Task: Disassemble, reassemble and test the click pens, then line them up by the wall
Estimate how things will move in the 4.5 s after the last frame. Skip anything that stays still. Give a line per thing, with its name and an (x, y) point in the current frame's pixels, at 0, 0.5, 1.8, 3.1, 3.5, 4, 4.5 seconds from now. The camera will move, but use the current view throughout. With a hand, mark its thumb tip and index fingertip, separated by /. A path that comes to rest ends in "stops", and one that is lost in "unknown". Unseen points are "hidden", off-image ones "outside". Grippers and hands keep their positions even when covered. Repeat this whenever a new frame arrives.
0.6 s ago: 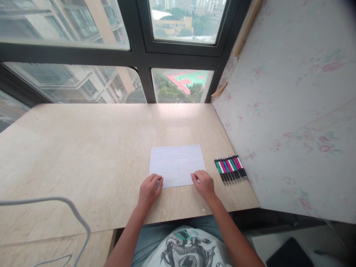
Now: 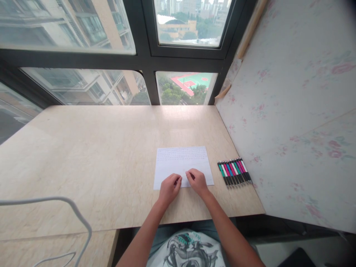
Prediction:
bunch of click pens (teal, white, pink, blue): (228, 174) (228, 174) (228, 174) (226, 166) (226, 168) (192, 178) (182, 187)
left hand: (181, 180)/(182, 182) (184, 180)/(186, 182) (184, 179)/(186, 181) (184, 181)/(186, 181) (188, 182)/(190, 183) (194, 182)/(199, 179) (185, 180)/(186, 180)
right hand: (188, 172)/(187, 178) (186, 172)/(187, 179) (189, 169)/(187, 174) (226, 172)/(229, 168) (227, 172)/(227, 169) (196, 184)/(193, 178) (238, 177)/(243, 173)

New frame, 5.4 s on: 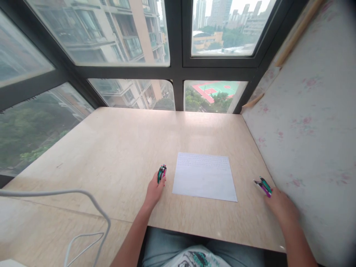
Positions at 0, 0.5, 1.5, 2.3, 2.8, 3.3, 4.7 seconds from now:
bunch of click pens (teal, white, pink, blue): (161, 175) (163, 162) (155, 168) (159, 164) stops
bunch of click pens (white, teal, purple, pink): (265, 188) (223, 181) (159, 162) (159, 157) stops
left hand: (166, 176)/(165, 175) (164, 166)/(164, 158) (155, 177)/(154, 168) (199, 195)/(201, 199) (208, 199)/(210, 202) (209, 202)/(210, 205) (161, 171)/(160, 174)
right hand: (267, 195)/(269, 195) (224, 187)/(223, 187) (165, 169)/(164, 161) (218, 188)/(216, 194) (211, 190)/(212, 199) (210, 191)/(210, 199) (211, 193)/(210, 200)

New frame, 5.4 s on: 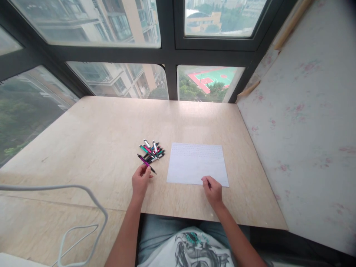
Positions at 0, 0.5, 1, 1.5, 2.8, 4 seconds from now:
purple click pen: (147, 164) (188, 171) (186, 178) (187, 179) (187, 182) (187, 179)
left hand: (150, 167)/(149, 167) (190, 177)/(188, 171) (193, 181)/(192, 177) (196, 183)/(195, 184) (193, 183)/(195, 181) (193, 181)/(194, 179)
right hand: (205, 179)/(202, 182) (198, 178)/(195, 187) (201, 180)/(200, 190) (203, 180)/(201, 191) (202, 178)/(204, 190) (203, 180)/(201, 188)

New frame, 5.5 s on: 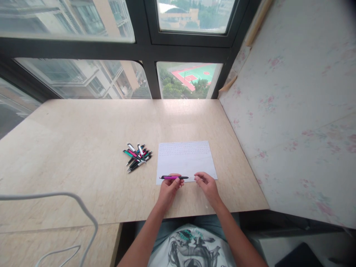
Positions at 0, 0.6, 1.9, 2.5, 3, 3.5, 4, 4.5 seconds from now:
small silver pen tip: (195, 178) (202, 169) (180, 157) stops
black rubber pen grip: (185, 177) (183, 177) (183, 177) (187, 179) (191, 177) (191, 167) (180, 159) (180, 159)
right hand: (196, 177)/(195, 177) (203, 169)/(201, 168) (181, 159)/(179, 155) (192, 180)/(190, 178) (195, 182)/(187, 177) (194, 169)/(191, 164) (186, 160)/(184, 163) (191, 175)/(191, 184)

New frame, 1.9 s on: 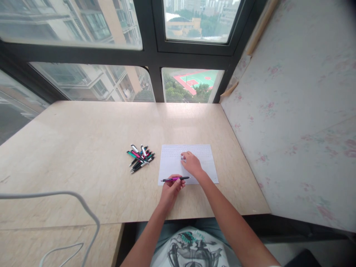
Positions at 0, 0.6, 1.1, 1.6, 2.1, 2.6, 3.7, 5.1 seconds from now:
black rubber pen grip: (186, 178) (189, 180) (194, 179) (193, 169) (182, 160) stops
right hand: (184, 160)/(181, 157) (194, 182)/(192, 180) (197, 184)/(189, 178) (196, 171)/(193, 166) (189, 162)/(186, 164) (193, 177)/(193, 185) (190, 184)/(188, 181) (191, 182)/(190, 178)

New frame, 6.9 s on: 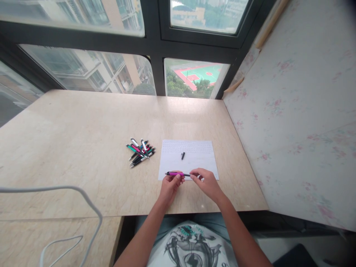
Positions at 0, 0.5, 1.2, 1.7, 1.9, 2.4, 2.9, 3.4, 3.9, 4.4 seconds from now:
black lower pen barrel: (189, 175) (202, 173) (198, 166) (187, 156) stops
right hand: (192, 176)/(190, 176) (206, 174)/(201, 173) (200, 170)/(198, 169) (188, 158)/(187, 157) (190, 158)/(188, 162) (191, 177)/(189, 177) (193, 176)/(190, 177) (193, 178)/(190, 177) (196, 165)/(195, 167) (193, 156)/(191, 159)

